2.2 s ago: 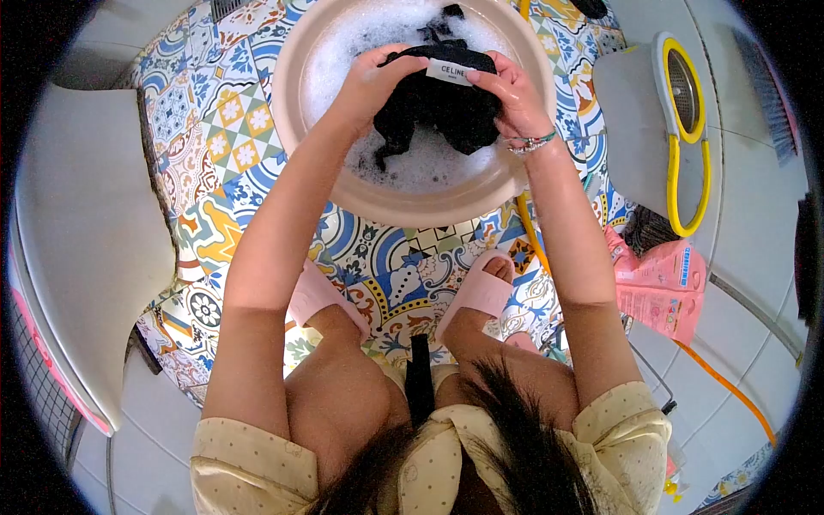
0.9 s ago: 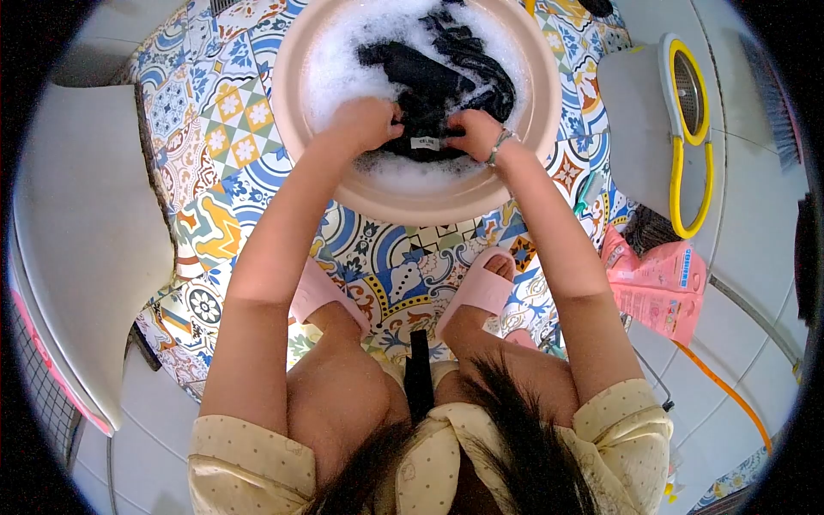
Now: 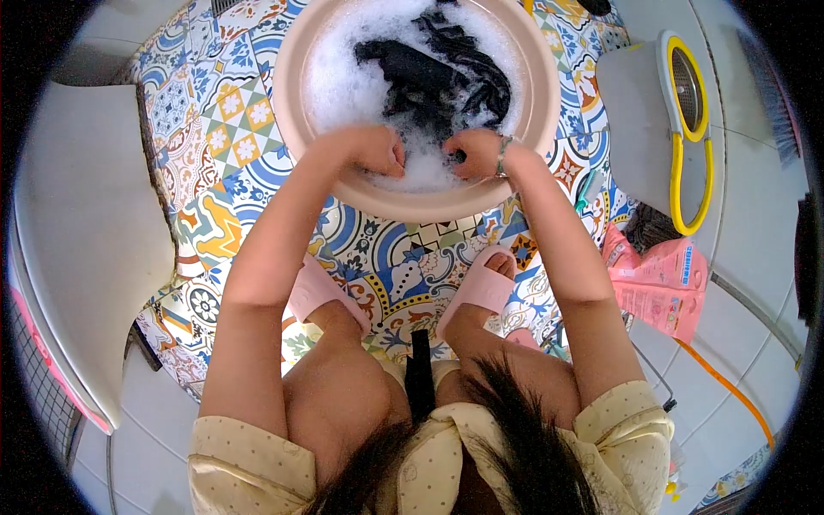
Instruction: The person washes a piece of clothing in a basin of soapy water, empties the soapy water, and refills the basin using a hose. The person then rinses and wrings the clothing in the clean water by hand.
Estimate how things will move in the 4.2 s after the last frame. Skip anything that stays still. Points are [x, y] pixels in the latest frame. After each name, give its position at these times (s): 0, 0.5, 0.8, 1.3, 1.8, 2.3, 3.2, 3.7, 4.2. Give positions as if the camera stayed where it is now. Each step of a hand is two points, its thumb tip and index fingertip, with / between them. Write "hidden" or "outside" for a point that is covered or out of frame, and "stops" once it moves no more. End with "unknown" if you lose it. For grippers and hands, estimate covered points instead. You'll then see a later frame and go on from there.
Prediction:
black garment: [431, 80] [432, 93] [417, 65] [425, 68] [418, 78] [417, 81] [428, 99] [428, 113] [428, 87]
left hand: [395, 174]/[390, 170] [406, 53]/[416, 63] [428, 70]/[449, 80] [421, 83]/[439, 92] [421, 92]/[454, 101] [412, 95]/[438, 108] [379, 83]/[378, 62] [376, 144]/[377, 122] [379, 143]/[379, 133]
right hand: [458, 172]/[451, 155] [480, 66]/[475, 75] [416, 87]/[431, 99] [411, 103]/[431, 111] [422, 93]/[438, 101] [401, 137]/[424, 141] [486, 93]/[492, 73] [471, 143]/[475, 126] [460, 153]/[456, 141]

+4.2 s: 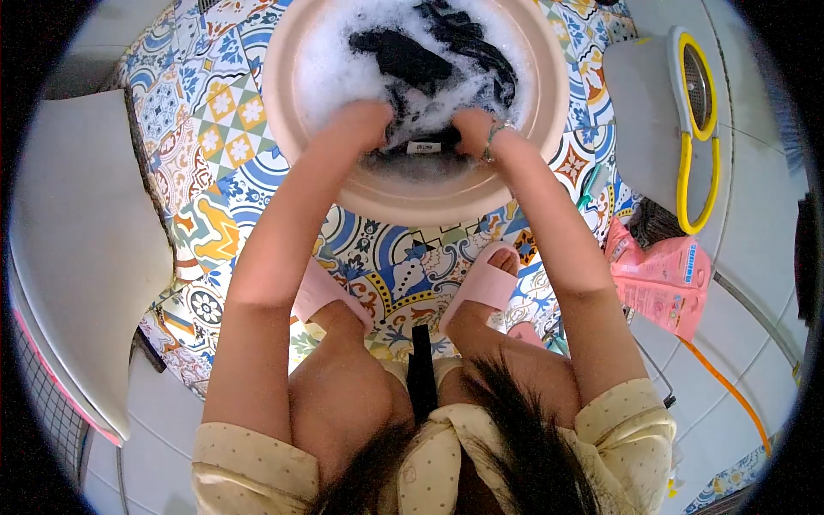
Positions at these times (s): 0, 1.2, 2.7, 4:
black garment: [429, 80] [433, 98] [427, 89] [436, 95]
left hand: [378, 140]/[378, 128] [394, 38]/[421, 51] [422, 76]/[447, 86] [373, 44]/[370, 41]
right hand: [462, 148]/[458, 135] [480, 52]/[471, 71] [428, 86]/[442, 102] [505, 71]/[502, 57]

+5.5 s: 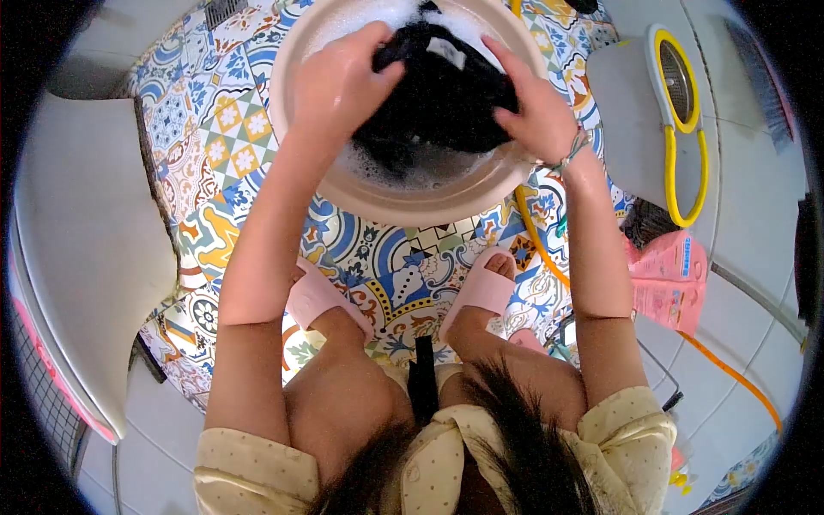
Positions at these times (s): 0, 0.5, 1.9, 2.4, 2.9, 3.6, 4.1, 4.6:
black garment: [431, 97] [470, 65] [401, 98] [414, 102] [411, 66] [404, 129] [416, 107] [417, 103]
left hand: [393, 63]/[390, 44] [289, 15]/outside [327, 34]/[346, 17] [405, 72]/[387, 37] unknown
right hand: [505, 113]/[485, 46] [609, 37]/[599, 0] [514, 120]/[488, 100] [414, 75]/[424, 34] [420, 108]/[424, 92] [438, 91]/[432, 76] [531, 124]/[535, 122] [523, 127]/[533, 122]

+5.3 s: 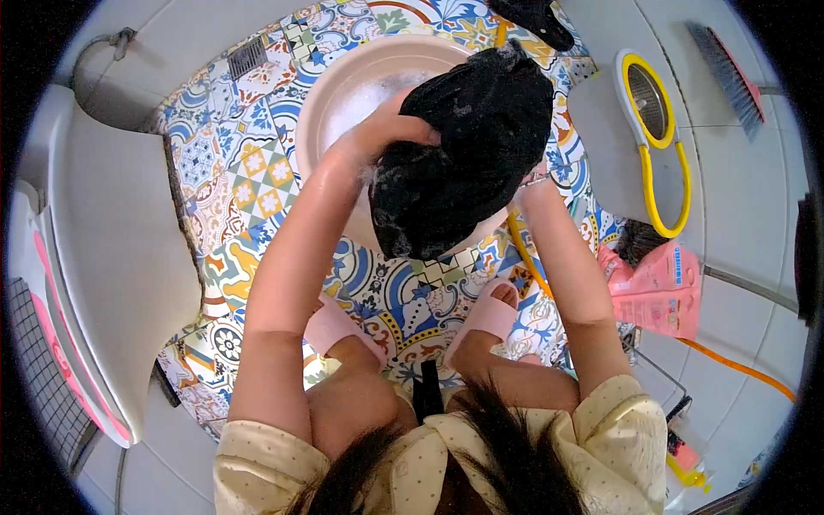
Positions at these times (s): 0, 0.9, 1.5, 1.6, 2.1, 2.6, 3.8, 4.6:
black garment: [463, 148] [499, 120] [475, 95] [481, 96] [448, 164] [444, 191] [434, 168] [407, 194]
left hand: [433, 137]/[458, 102] [419, 153]/[415, 97] [425, 122]/[405, 89] [410, 106]/[421, 97] [422, 150]/[434, 138] [436, 178]/[446, 175] [434, 102]/[446, 102] [438, 162]/[439, 137]
right hand: [543, 98]/[487, 84] [552, 90]/[520, 80] [561, 85]/[518, 62] [555, 84]/[516, 61] [506, 182]/[472, 136] [487, 184]/[463, 139] [457, 229]/[438, 162] [410, 222]/[404, 180]

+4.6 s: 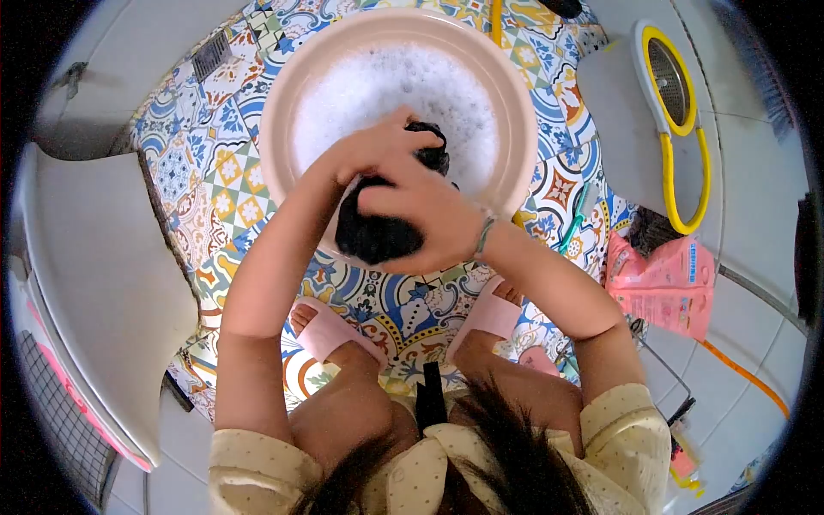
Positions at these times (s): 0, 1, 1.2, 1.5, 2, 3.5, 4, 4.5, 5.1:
black garment: [390, 206] [443, 178] [419, 212] [410, 220] [393, 219] [205, 392] stops
beige plastic basin: [399, 139] [399, 139] [399, 139] [399, 139] [399, 139] [416, 131] [372, 128] [282, 87] [291, 100]
left hand: [426, 162]/[426, 129] [358, 71]/[409, 62] [400, 118]/[435, 118] [444, 155]/[450, 165] [423, 125]/[424, 134] [227, 305]/[210, 281] [247, 210]/[269, 217] [166, 170]/[184, 162] [170, 183]/[191, 184]
right hand: [387, 260]/[374, 213] [519, 142]/[493, 94] [408, 313]/[381, 269] [391, 332]/[382, 318] [396, 304]/[379, 294] [514, 157]/[508, 154] [495, 134]/[482, 128] [335, 36]/[339, 51] [376, 88]/[375, 93]

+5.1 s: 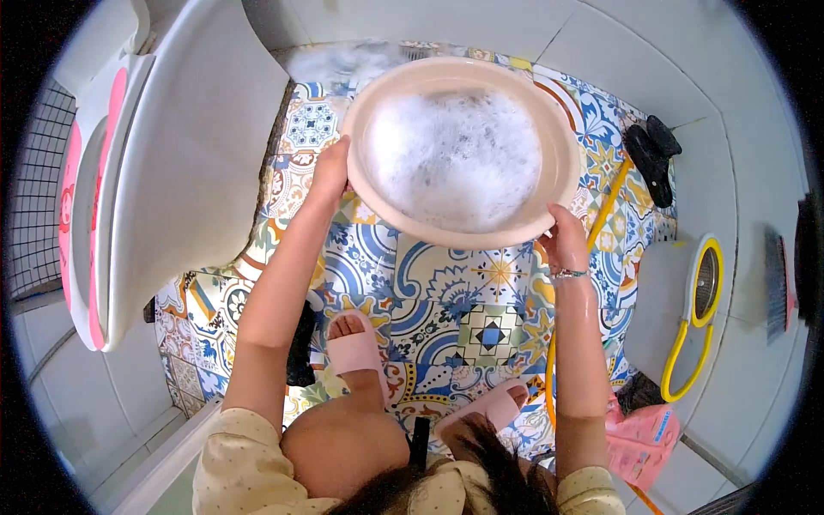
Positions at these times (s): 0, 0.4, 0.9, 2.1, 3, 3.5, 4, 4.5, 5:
beige plastic basin: [461, 154] [460, 143] [460, 122] [463, 148] [464, 148] [462, 132] [460, 123] [459, 117] [454, 116]
left hand: [344, 136]/[359, 153] [339, 131]/[353, 137] [341, 105]/[351, 110] [348, 140]/[361, 142] [347, 141]/[360, 144] [345, 119]/[357, 125] [337, 102]/[351, 106] [335, 95]/[349, 98] [331, 93]/[344, 99]
right hand: [551, 203]/[541, 202] [559, 175]/[546, 173] [559, 134]/[552, 128] [554, 203]/[542, 196] [552, 204]/[542, 194] [572, 139]/[560, 140] [567, 96]/[560, 97] [563, 78]/[558, 82] [553, 62]/[551, 69]

